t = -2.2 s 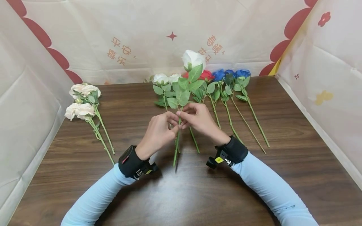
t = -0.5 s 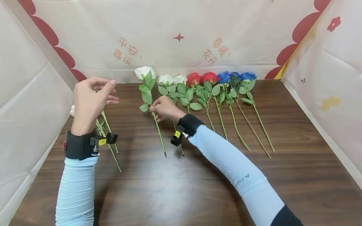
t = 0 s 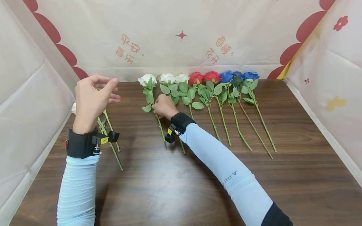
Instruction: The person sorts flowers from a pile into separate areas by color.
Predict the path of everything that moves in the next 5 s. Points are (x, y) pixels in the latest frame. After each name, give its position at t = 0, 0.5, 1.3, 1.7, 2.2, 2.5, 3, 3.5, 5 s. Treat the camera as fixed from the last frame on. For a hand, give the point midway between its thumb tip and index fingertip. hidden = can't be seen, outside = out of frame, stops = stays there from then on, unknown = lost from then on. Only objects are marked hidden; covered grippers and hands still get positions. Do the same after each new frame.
pale pink flower spray with leaves: (106, 114) (106, 114) (106, 114) (106, 114) (106, 114) (106, 114) (106, 114) (101, 109) (108, 102)
left hand: (123, 81) (127, 82) (131, 83) (133, 83) (146, 92) (133, 95) (110, 110) (111, 115) (120, 106)
right hand: (159, 109) (166, 109) (171, 111) (178, 112) (199, 111) stops

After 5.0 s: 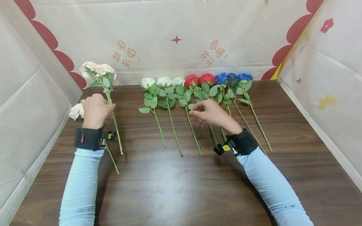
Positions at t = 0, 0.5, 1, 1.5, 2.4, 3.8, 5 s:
pale pink flower spray with leaves: (110, 102) (138, 99) (165, 105) (178, 107) (180, 108) (133, 115) (139, 114)
left hand: (117, 109) (148, 108) (174, 116) (185, 122) (188, 123) (114, 80) (107, 80)
right hand: (195, 114) (194, 115) (188, 114) (185, 111) (186, 112) (139, 111) (147, 110)

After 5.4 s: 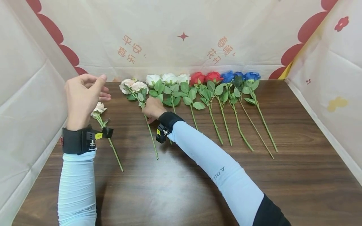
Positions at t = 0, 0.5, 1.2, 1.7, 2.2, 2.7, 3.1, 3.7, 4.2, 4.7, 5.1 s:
pale pink flower spray with bud: (105, 128) (105, 128) (105, 128) (105, 128) (107, 129) (105, 130) (105, 129) (103, 121) (120, 119) (164, 124) (179, 128)
left hand: (112, 78) (115, 80) (114, 95) (107, 117) (107, 122) (105, 121) (104, 119) (100, 109) (123, 105) (169, 109) (183, 112)
right hand: (153, 110) (163, 119) (197, 110) (201, 108) (200, 108) (199, 109) (198, 109) (199, 109) (198, 110) (190, 116) (184, 117)

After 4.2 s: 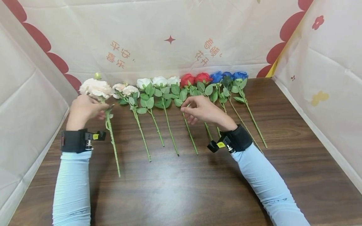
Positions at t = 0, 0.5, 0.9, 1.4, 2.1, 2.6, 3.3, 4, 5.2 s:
pale pink flower spray with bud: (109, 122) (152, 125) (167, 128) (169, 128) (171, 128) (172, 128) (165, 130) (122, 134) (123, 134)
left hand: (113, 109) (158, 111) (172, 113) (174, 111) (176, 112) (176, 112) (129, 84) (61, 71) (57, 72)
right hand: (187, 110) (179, 116) (173, 117) (175, 116) (173, 118) (174, 117) (167, 119) (125, 129) (130, 124)

